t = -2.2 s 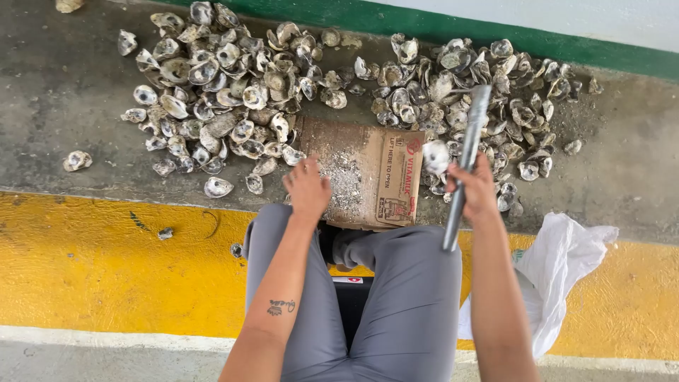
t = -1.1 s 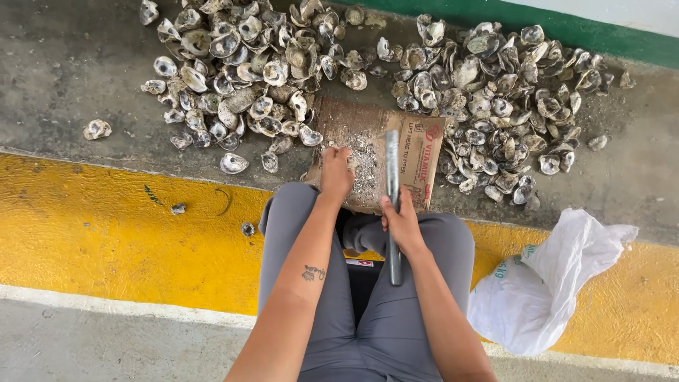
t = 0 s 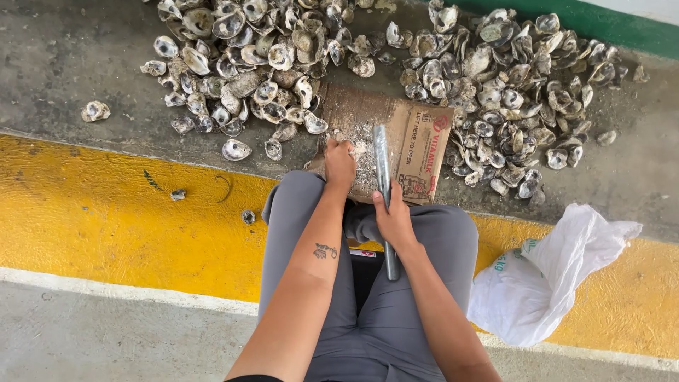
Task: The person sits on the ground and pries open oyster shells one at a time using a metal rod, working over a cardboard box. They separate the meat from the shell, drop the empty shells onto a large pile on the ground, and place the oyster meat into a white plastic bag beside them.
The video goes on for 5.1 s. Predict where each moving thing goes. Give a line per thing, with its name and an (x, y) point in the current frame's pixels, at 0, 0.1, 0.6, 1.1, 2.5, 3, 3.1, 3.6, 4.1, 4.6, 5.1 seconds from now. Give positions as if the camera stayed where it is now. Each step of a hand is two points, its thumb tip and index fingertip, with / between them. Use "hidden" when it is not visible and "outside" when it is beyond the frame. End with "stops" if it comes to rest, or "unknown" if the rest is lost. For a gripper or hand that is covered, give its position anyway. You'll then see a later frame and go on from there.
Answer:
gray metal rod: (386, 202) (387, 204) (385, 208) (385, 204) (384, 207) (402, 202) (404, 197) (565, 150) (536, 126) (516, 131) (402, 212)
whitish oyster shell: (351, 151) (353, 152) (353, 150) (353, 148) (353, 151) (327, 65) (297, 23) hidden hidden hidden hidden
round tan oyster shell: hidden hidden hidden hidden hidden hidden hidden hidden hidden (471, 125) (352, 137)
left hand: (348, 159)/(351, 150) (348, 159)/(350, 151) (347, 160)/(351, 149) (348, 160)/(350, 150) (348, 159)/(349, 149) (318, 94)/(302, 80) (308, 88)/(284, 70) (351, 146)/(350, 136) (360, 149)/(359, 142) (405, 168)/(406, 155) (354, 144)/(350, 146)
right hand: (375, 195)/(387, 180) (377, 194)/(391, 179) (373, 197)/(389, 183) (374, 196)/(387, 181) (375, 196)/(388, 182) (394, 189)/(398, 184) (398, 184)/(401, 176) (540, 149)/(563, 138) (521, 151)/(539, 144) (487, 132)/(505, 121) (400, 187)/(397, 183)

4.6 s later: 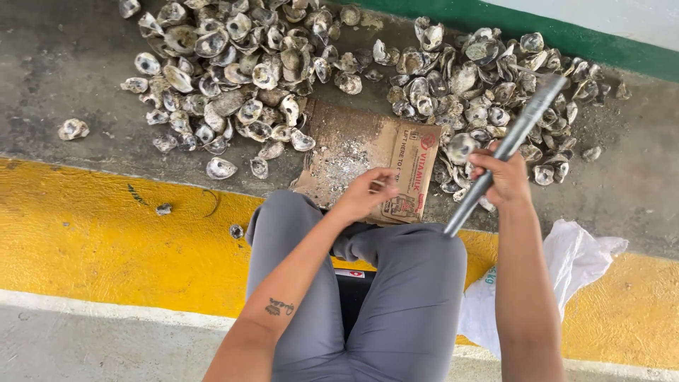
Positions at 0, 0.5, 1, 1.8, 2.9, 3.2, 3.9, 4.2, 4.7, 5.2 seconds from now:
gray metal rod: (505, 156) (391, 234) (386, 227) (376, 229) (375, 228) (382, 220) (382, 220) (380, 224) (383, 222) (377, 228)
round tan oyster shell: (460, 149) (342, 156) (343, 166) (348, 169) stops
left hand: (395, 190)/(396, 177) (344, 163)/(340, 165) (344, 180)/(348, 168) (351, 180)/(346, 161) stops
right hand: (476, 156)/(494, 145) (390, 208)/(387, 204) (378, 224)/(384, 220) (366, 234)/(382, 214) (367, 231)/(387, 208) stops

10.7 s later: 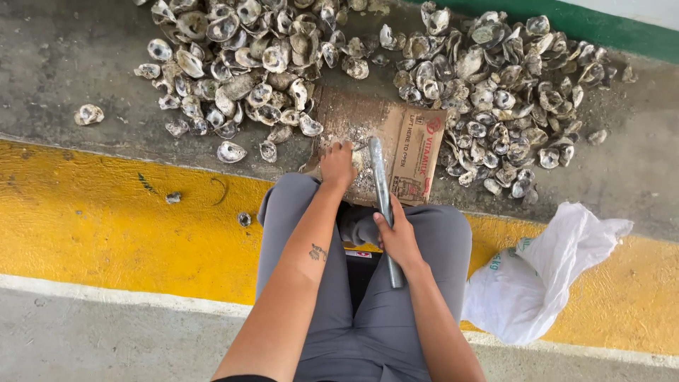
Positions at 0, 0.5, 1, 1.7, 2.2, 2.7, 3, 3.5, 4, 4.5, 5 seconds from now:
gray metal rod: (386, 212) (479, 229) (490, 216) (451, 130) (431, 121) (400, 177) (383, 202) (382, 204) (384, 197) (379, 205) (376, 206)
round tan oyster shell: (355, 158) (315, 79) stops
rough olive-tan oyster shell: hidden hidden hidden hidden (420, 156) (345, 147) (341, 150) stops
left hand: (352, 171)/(349, 148) (318, 124)/(311, 117) (352, 146)/(348, 138) (362, 151)/(356, 145) (379, 158)/(388, 155) (345, 155)/(341, 140) (342, 161)/(338, 142) (352, 159)/(346, 143) stops
right hand: (375, 216)/(391, 193) (476, 229)/(479, 212) (485, 211)/(484, 208) (447, 158)/(465, 151) (431, 157)/(442, 151) (382, 176)/(395, 179) (374, 199)/(388, 184) (372, 198)/(386, 181) (373, 197)/(391, 178) (371, 202)/(388, 183) (366, 205)/(382, 183)

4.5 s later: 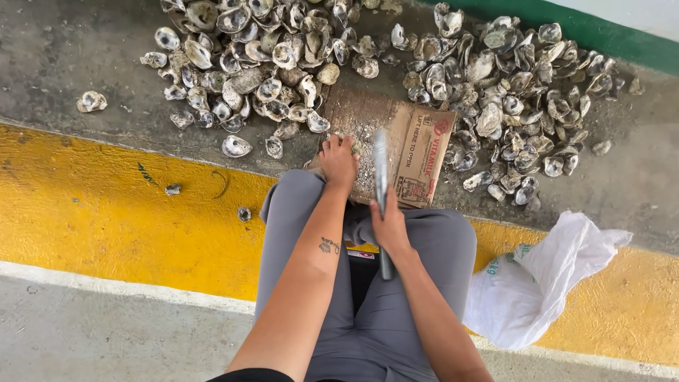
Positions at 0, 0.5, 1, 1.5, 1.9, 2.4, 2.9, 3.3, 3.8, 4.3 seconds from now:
gray metal rod: (383, 205) (379, 206) (384, 199) (384, 201) (379, 207) (381, 206) (383, 201) (384, 200) (395, 201) (506, 143)
rough olive-tan oyster shell: (351, 151) (349, 150) (351, 149) (351, 149) (350, 150) (349, 149) (349, 151) (348, 150) (349, 146) (304, 48)
left hand: (356, 156)/(350, 140) (355, 156)/(348, 139) (356, 156)/(350, 142) (356, 155)/(350, 141) (356, 157)/(350, 142) (355, 156)/(349, 140) (354, 157)/(347, 143) (354, 156)/(348, 141) (357, 149)/(355, 150) (354, 142)/(354, 137)
right hand: (375, 201)/(393, 183) (369, 204)/(387, 183) (372, 202)/(392, 180) (372, 200)/(393, 179) (371, 202)/(392, 182) (369, 203)/(387, 182) (371, 201)/(390, 180) (372, 201)/(391, 180) (386, 197)/(398, 183) (482, 152)/(507, 140)

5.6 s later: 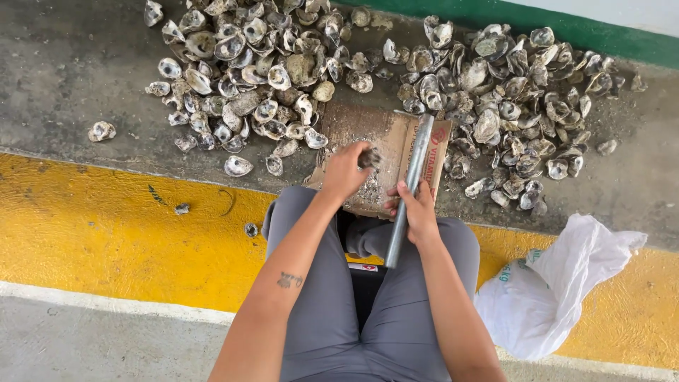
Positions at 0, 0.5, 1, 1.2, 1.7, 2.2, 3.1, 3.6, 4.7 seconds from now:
gray metal rod: (410, 191) (386, 212) (383, 211) (383, 206) (377, 214) (379, 211) (384, 217) (383, 218) (391, 207)
dark gray oyster shell: (368, 158) (344, 154) (348, 153) (349, 150) (347, 153) (351, 152) (353, 168) stops
left hand: (375, 171)/(372, 147) (347, 162)/(339, 140) (344, 156)/(348, 143) (347, 158)/(348, 143) (347, 157)/(348, 142) (349, 157)/(349, 140) (358, 170)/(349, 166) stops
right hand: (401, 184)/(404, 181) (374, 207)/(387, 195) (373, 208)/(388, 192) (372, 207)/(389, 189) (366, 214)/(385, 193) (367, 209)/(383, 190) (374, 214)/(389, 197) (372, 217)/(389, 196) (380, 209)/(398, 187)

